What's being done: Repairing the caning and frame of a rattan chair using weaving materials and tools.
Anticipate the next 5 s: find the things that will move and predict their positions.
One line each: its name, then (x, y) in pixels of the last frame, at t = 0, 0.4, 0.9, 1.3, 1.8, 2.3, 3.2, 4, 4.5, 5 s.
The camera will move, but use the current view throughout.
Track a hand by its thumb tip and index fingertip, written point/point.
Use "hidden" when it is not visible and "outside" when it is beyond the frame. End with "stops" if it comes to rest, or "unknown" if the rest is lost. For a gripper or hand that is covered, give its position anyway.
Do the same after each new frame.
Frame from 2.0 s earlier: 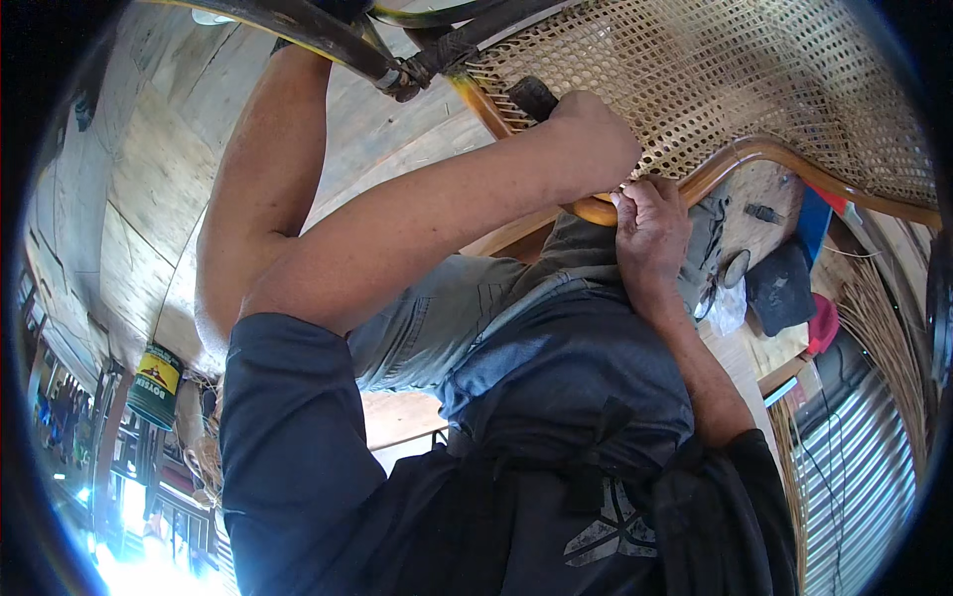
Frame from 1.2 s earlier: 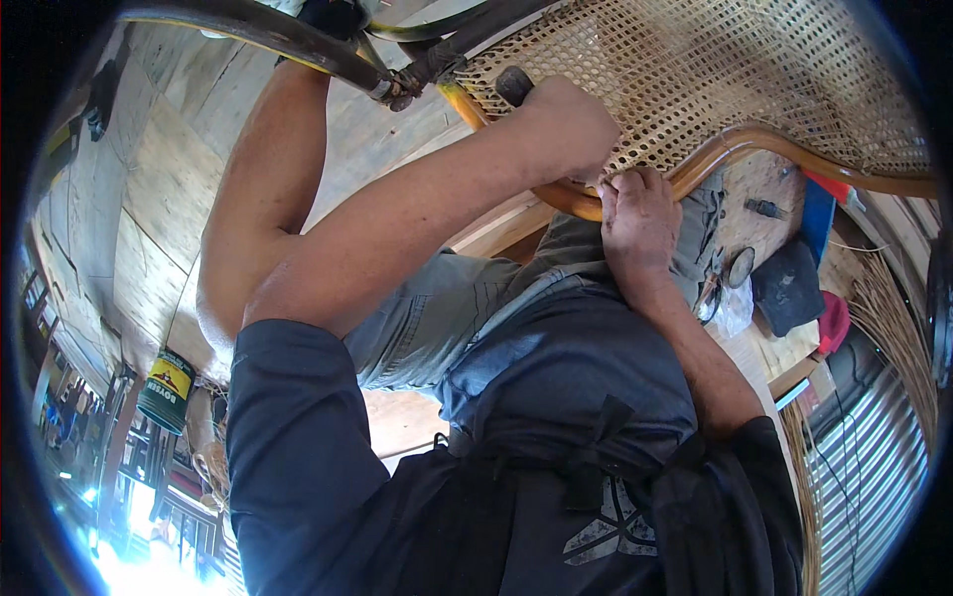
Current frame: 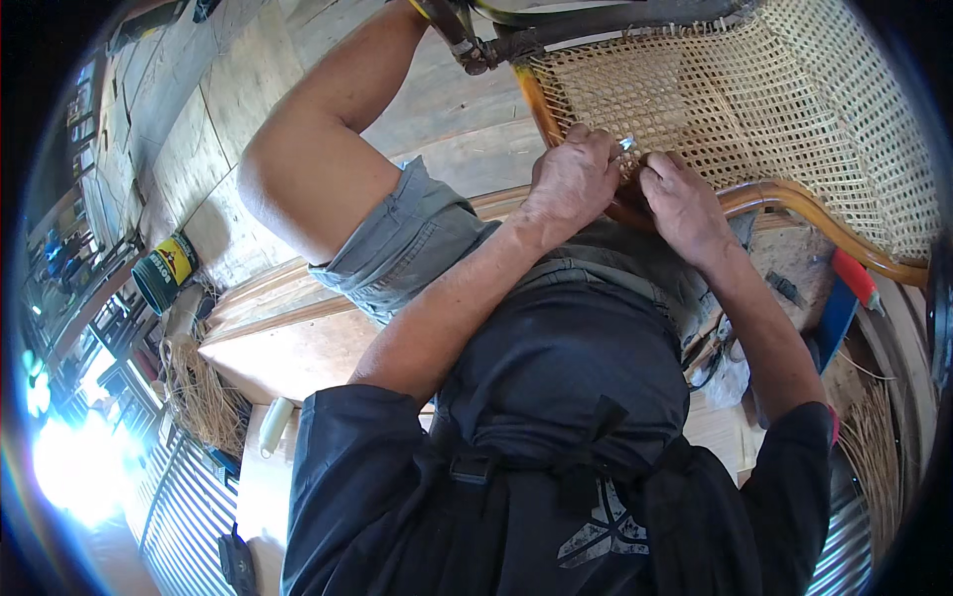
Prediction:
small knife with dark handle: (614, 150) (593, 130) (590, 145) (605, 145) (594, 133) (602, 139) hidden (583, 154) (637, 185) hidden
thin rattan strand: hidden hidden (634, 196) (641, 199) (638, 196) (635, 197) (631, 200) (635, 194) (660, 200) (573, 228)
left hand: (620, 161)/(608, 152) (599, 138)/(590, 139) (603, 151)/(588, 153) (624, 165)/(600, 161) (614, 137)/(588, 138) (612, 151)/(592, 151) (609, 156)/(592, 158) (610, 150)/(604, 148) (639, 198)/(640, 188) (645, 208)/(624, 204)
right hand: (649, 194)/(650, 187) (646, 167)/(649, 164) (663, 212)/(675, 209) (670, 212)/(679, 208) (666, 215)/(679, 211) (651, 172)/(659, 177) (659, 210)/(670, 221) (670, 217)/(675, 220) (672, 213)/(673, 213) (681, 221)/(682, 214)

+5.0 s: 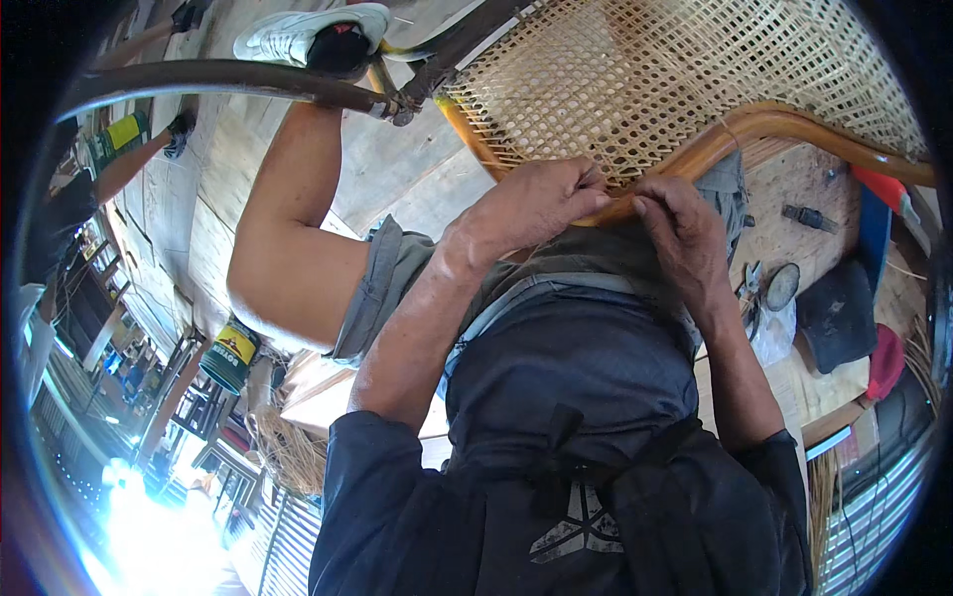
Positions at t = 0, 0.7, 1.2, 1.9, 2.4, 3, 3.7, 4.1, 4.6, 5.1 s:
small knife with dark handle: hidden hidden hidden (475, 189) (545, 142) (560, 149) (538, 149) (532, 188) (524, 239) (482, 190)
hammer with black grip: hidden (753, 270) (753, 270) hidden hidden hidden hidden hidden (740, 287) (673, 265)
left hand: (603, 201)/(585, 202) (573, 192)/(557, 189) (584, 189)/(565, 179) (541, 168)/(537, 151) (575, 162)/(540, 163) (562, 163)/(551, 162) (546, 158)/(535, 161) (488, 153)/(474, 133) (561, 223)/(566, 170) (530, 164)/(521, 138)
right hand: (642, 204)/(642, 194) (642, 197)/(644, 184) (645, 196)/(644, 185) (627, 188)/(628, 173) (618, 189)/(617, 179) (620, 192)/(624, 185) (614, 181)/(621, 169) (783, 201)/(777, 208) (739, 268)/(730, 275) (671, 261)/(680, 255)

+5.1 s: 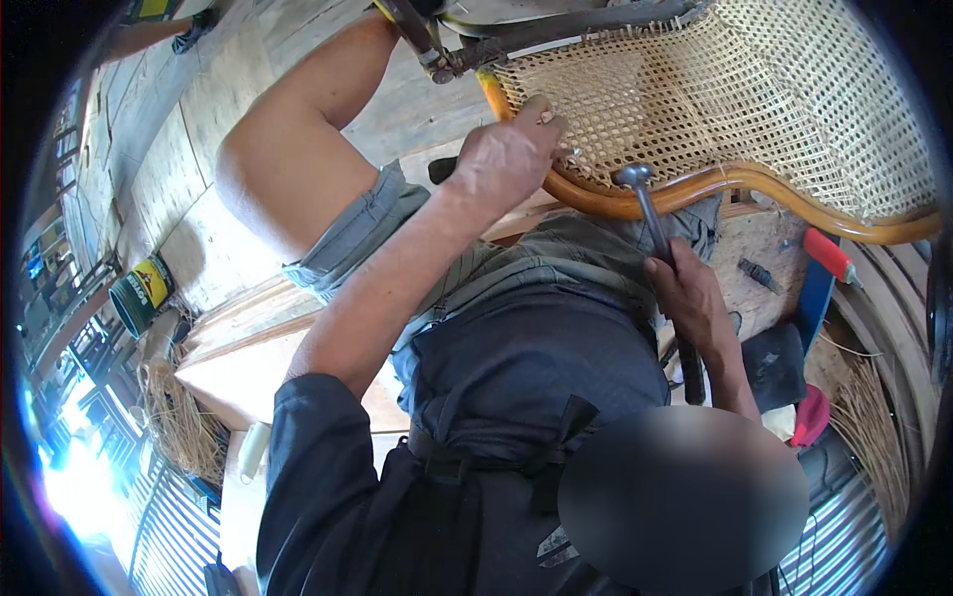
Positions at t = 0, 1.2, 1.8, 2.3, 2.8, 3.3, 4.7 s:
small knife with dark handle: (499, 161) (555, 150) (536, 121) (547, 117) hidden hidden (515, 115)
hammer with black grip: (664, 262) (643, 216) (699, 306) (702, 248) hidden hidden hidden
left hand: (553, 152)/(552, 128) (561, 163)/(540, 166) (542, 135)/(524, 129) (556, 130)/(543, 126) (560, 105)/(532, 105) (553, 105)/(528, 110) (555, 145)/(553, 146)
right hand: (656, 265)/(661, 264) (639, 237)/(656, 243) (691, 316)/(686, 324) (615, 148)/(611, 134) (600, 143)/(594, 153) (605, 156)/(606, 165) (597, 179)/(606, 186)

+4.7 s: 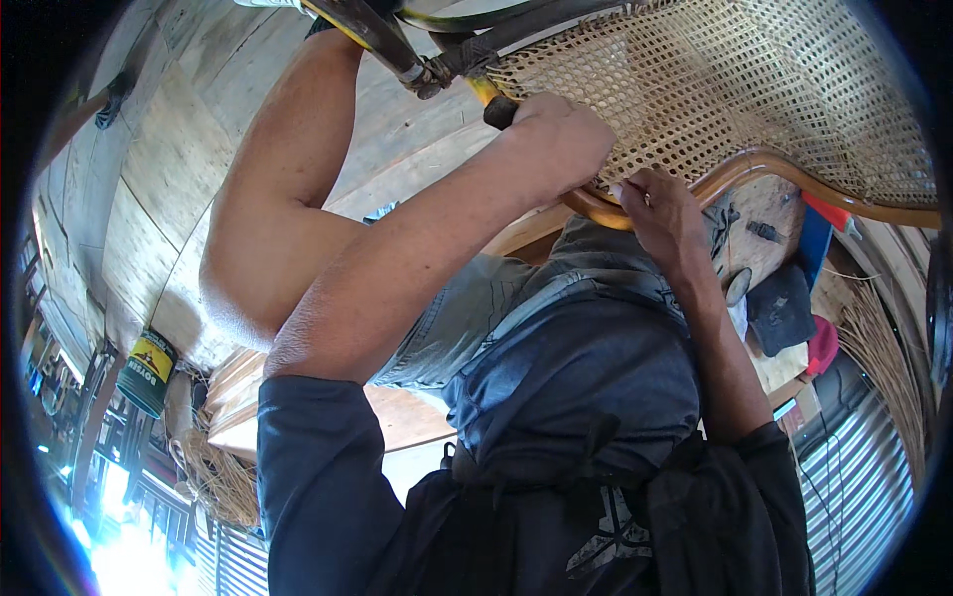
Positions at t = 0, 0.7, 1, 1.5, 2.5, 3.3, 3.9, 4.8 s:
small knife with dark handle: (524, 125) (518, 124) (511, 121) (508, 120) (550, 132) (528, 112) (526, 134) (553, 139)
left hand: (577, 156)/(572, 154) (585, 162)/(573, 153) (589, 162)/(574, 154) (565, 152)/(563, 145) (584, 185)/(585, 178) (588, 167)/(579, 152) (567, 137)/(556, 127) (554, 150)/(540, 151)
right hand: (624, 187)/(630, 189) (626, 197)/(628, 195) (628, 194)/(630, 192) (625, 192)/(630, 191) (618, 197)/(622, 191) (610, 184)/(616, 177) (625, 190)/(621, 180) (621, 160)/(612, 158)

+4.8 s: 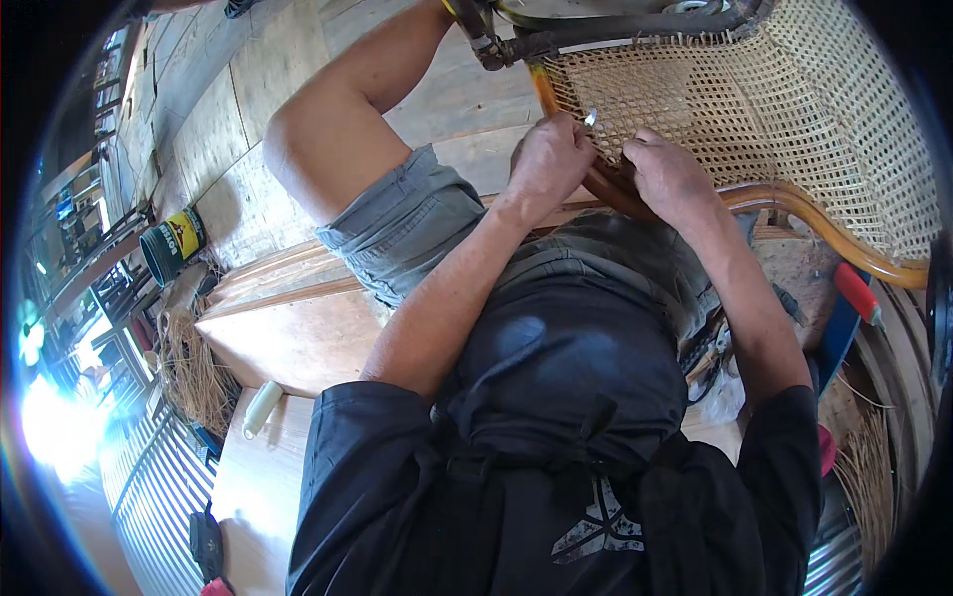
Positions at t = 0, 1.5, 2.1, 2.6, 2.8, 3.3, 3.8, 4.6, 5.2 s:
small knife with dark handle: (584, 130) (594, 153) (590, 188) (707, 85) (657, 127) (649, 136) (634, 224) (631, 225) (652, 214)
left hand: (581, 138)/(570, 138) (604, 158)/(589, 152) (568, 138)/(586, 168) (598, 165)/(584, 158) (594, 164)/(583, 158) (594, 162)/(584, 157) (607, 176)/(592, 171) (604, 178)/(589, 173) (608, 187)/(590, 176)
right hand: (642, 164)/(634, 161) (637, 170)/(639, 170) (599, 189)/(596, 177) (658, 94)/(665, 71) (639, 136)/(640, 123) (643, 137)/(652, 121) (635, 214)/(622, 241) (632, 212)/(619, 235) (641, 208)/(652, 242)

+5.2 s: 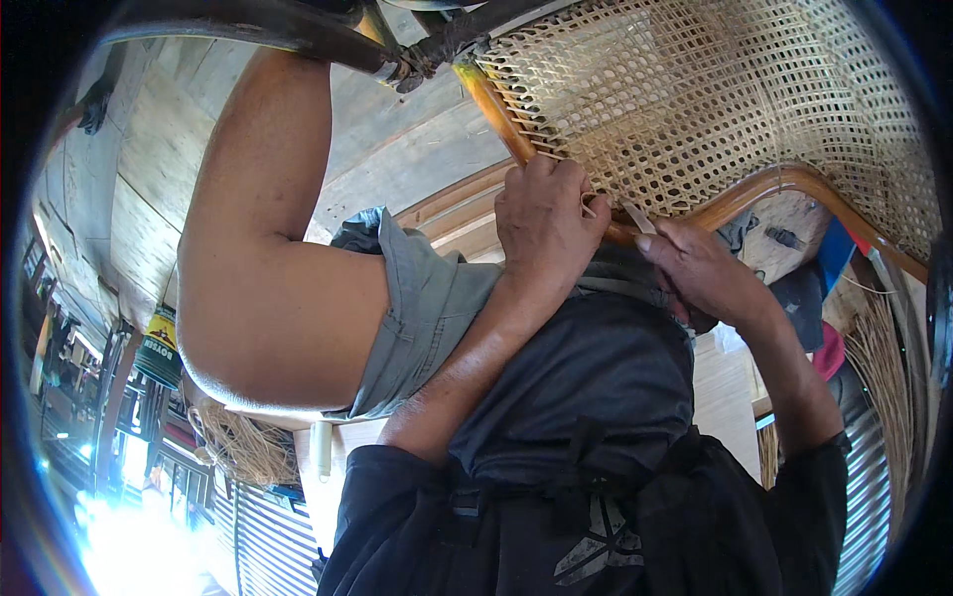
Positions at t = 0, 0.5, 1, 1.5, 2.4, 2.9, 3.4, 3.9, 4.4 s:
small knife with dark handle: (655, 238) (640, 235) (475, 147) (545, 168) (517, 157) (530, 167) (541, 177) (543, 175) (550, 174)
metal snips with black loop handles: (718, 303) (718, 303) (718, 303) (718, 303) (718, 303) (711, 296) (764, 323) (766, 292) (746, 269)
left hand: (597, 200)/(574, 193) (600, 249)/(584, 244) (509, 154)/(519, 158) (560, 176)/(541, 170) (537, 171)/(524, 163) (550, 171)/(534, 169) (560, 178)/(542, 177) stops
right hand: (644, 238)/(659, 266) (630, 261)/(646, 232) (718, 231)/(712, 215) (751, 234)/(743, 224) (730, 275)/(728, 271) (708, 284)/(719, 278) (778, 296)/(774, 293) (770, 288)/(749, 259) (739, 282)/(707, 242)

